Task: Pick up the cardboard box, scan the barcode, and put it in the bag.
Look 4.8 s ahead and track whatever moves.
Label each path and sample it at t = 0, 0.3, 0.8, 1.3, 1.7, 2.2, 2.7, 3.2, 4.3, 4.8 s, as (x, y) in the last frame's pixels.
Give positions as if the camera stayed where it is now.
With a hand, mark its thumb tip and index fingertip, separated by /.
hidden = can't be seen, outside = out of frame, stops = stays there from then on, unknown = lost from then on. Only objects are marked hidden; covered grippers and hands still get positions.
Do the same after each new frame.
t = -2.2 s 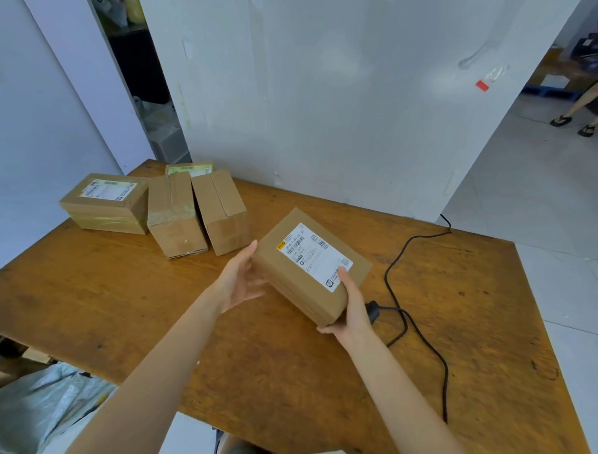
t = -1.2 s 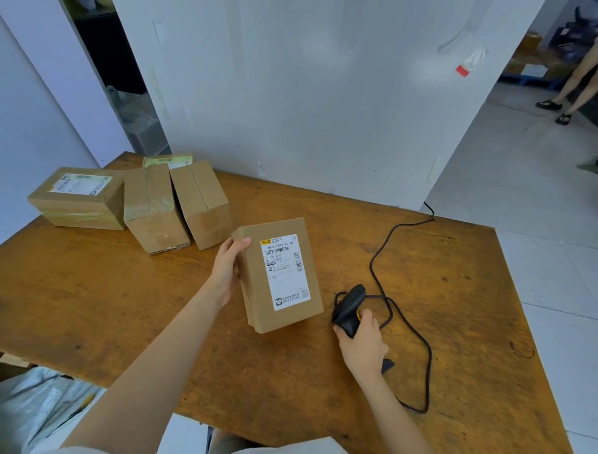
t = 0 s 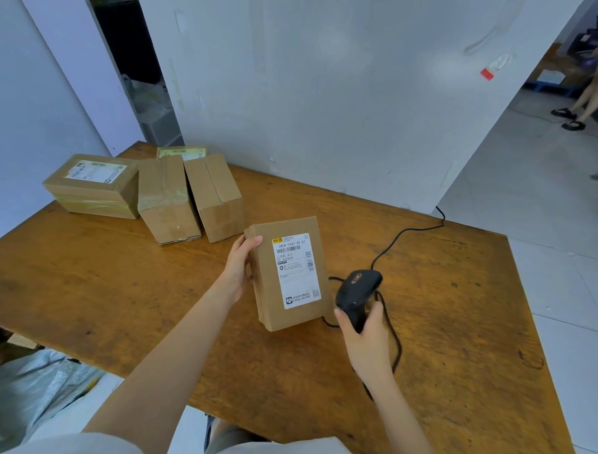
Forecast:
cardboard box with white label: (289, 273) (285, 270) (294, 242) (182, 258) outside outside outside outside hidden hidden
black corded barcode scanner: (358, 304) (352, 319) (350, 327) stops
left hand: (263, 238)/(259, 233) (250, 238)/(243, 234) (247, 240)/(252, 242) (106, 273)/(108, 291) outside outside outside outside (205, 217)/(202, 209) (200, 228)/(200, 219)
right hand: (336, 309)/(351, 306) (336, 325)/(362, 314) (312, 281)/(335, 257) (201, 264)/(213, 245) outside outside outside outside (199, 204)/(230, 189) (217, 196)/(245, 189)

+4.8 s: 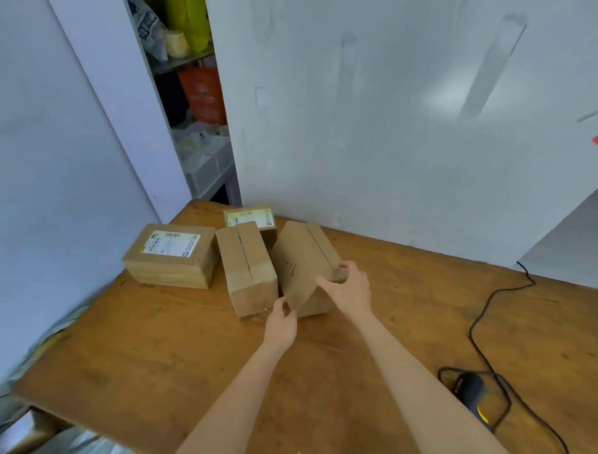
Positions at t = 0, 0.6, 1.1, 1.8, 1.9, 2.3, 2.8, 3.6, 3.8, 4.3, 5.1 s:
cardboard box with handwritten number: (306, 266) (367, 340) (373, 339) (380, 322) (381, 324) (407, 355) (401, 375) (377, 324) (375, 322) (384, 330) (382, 335)
black corded barcode scanner: (472, 398) (472, 398) (472, 398) (472, 398) (472, 398) (472, 398) (472, 398) (483, 406) (508, 406) (502, 430) (526, 423)
left hand: (292, 307)/(286, 295) (330, 319)/(319, 317) (323, 313)/(331, 324) (336, 318)/(331, 322) (334, 317)/(336, 330) (371, 347)/(366, 359) (397, 425)/(369, 375) (392, 370)/(372, 349) (393, 369)/(362, 350) (404, 383)/(369, 357) (392, 379)/(361, 354)
right hand: (315, 277)/(337, 263) (421, 313)/(418, 325) (434, 325)/(414, 338) (435, 334)/(437, 312) (439, 330)/(439, 306) (439, 308)/(431, 299) (440, 321)/(435, 309) (462, 413)/(473, 404) (479, 406)/(480, 382) (481, 442)/(452, 397) (473, 413)/(481, 396)

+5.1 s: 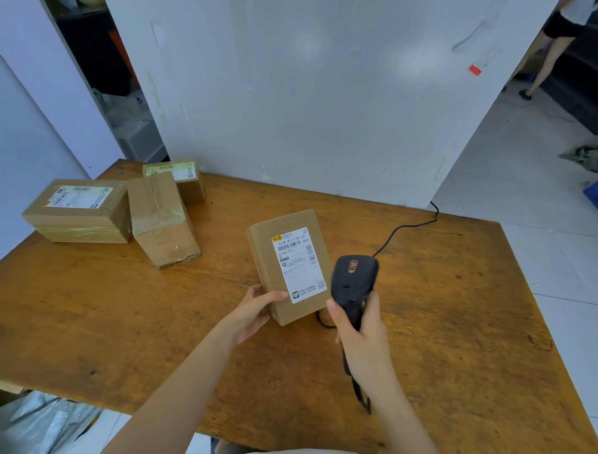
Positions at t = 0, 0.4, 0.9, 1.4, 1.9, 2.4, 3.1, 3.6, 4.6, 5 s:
cardboard box with handwritten number: (291, 267) (292, 260) (288, 254) (229, 271) (62, 349) outside outside outside stops
black corded barcode scanner: (353, 296) (358, 308) (350, 317) stops
left hand: (287, 298)/(272, 287) (282, 291)/(266, 281) (279, 283)/(261, 270) (165, 296)/(169, 291) outside outside outside outside (57, 262)/(73, 262) (126, 237)/(138, 229)
right hand: (326, 302)/(341, 291) (340, 311)/(368, 303) (337, 282)/(343, 264) (217, 289)/(230, 266) outside outside outside outside (74, 269)/(101, 258) (134, 231)/(173, 208)

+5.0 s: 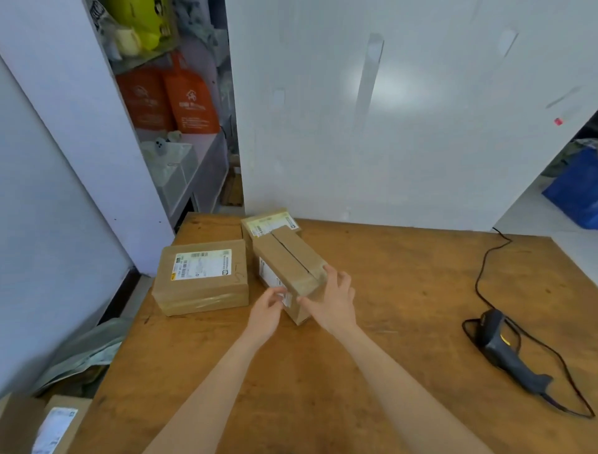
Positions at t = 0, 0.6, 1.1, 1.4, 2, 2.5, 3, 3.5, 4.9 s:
cardboard box with clear tape: (291, 271) (349, 294) (418, 343) (389, 320) (383, 300) (378, 297) (372, 300) (365, 299) outside
black corded barcode scanner: (503, 351) (503, 351) (503, 351) (503, 351) (494, 342) (543, 318) (534, 323) (515, 318) hidden
left hand: (278, 302)/(290, 291) (306, 277)/(300, 281) (449, 335)/(423, 316) (437, 327)/(400, 317) (438, 318)/(405, 307) (439, 317)/(406, 305) (440, 322)/(401, 306) (436, 323)/(395, 310) outside
right hand: (300, 295)/(326, 266) (394, 259)/(393, 252) (449, 281)/(429, 262) (475, 270)/(462, 263) (491, 357)/(499, 335) (550, 315)/(523, 320) (546, 326)/(524, 335) (510, 327)/(505, 320) outside

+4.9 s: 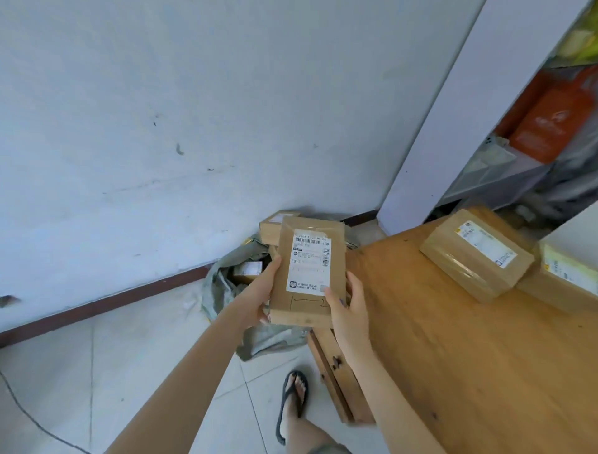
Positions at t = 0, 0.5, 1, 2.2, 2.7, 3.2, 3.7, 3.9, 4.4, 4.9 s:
cardboard box with clear tape: (308, 271) (299, 263) (263, 325) stops
cardboard box with yellowish tape: (478, 254) (478, 254) (478, 254) (478, 254) (474, 249) (520, 296) outside outside outside outside
left hand: (280, 255)/(293, 278) (271, 210)/(267, 218) (270, 201)/(269, 210) (440, 245)/(434, 237) (451, 224)/(447, 228) (512, 253)/(509, 248) outside outside outside outside
right hand: (325, 287)/(338, 269) (313, 218)/(327, 216) (303, 228)/(310, 232) (506, 292)/(512, 296) (511, 267)/(526, 278) (553, 327)/(546, 338) outside outside outside outside

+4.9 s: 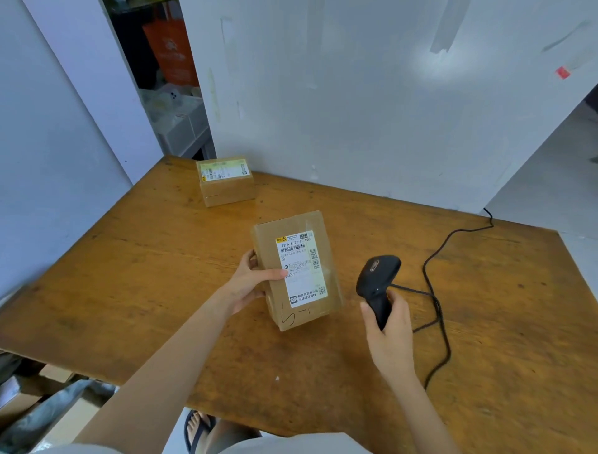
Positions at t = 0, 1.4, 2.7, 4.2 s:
cardboard box with yellowish tape: (296, 270) (264, 273) outside hidden
black corded barcode scanner: (377, 292) (351, 308) hidden (368, 303)
left hand: (289, 277)/(265, 248) (251, 276)/(235, 263) outside outside
right hand: (364, 303)/(379, 289) (333, 315)/(358, 312) outside outside

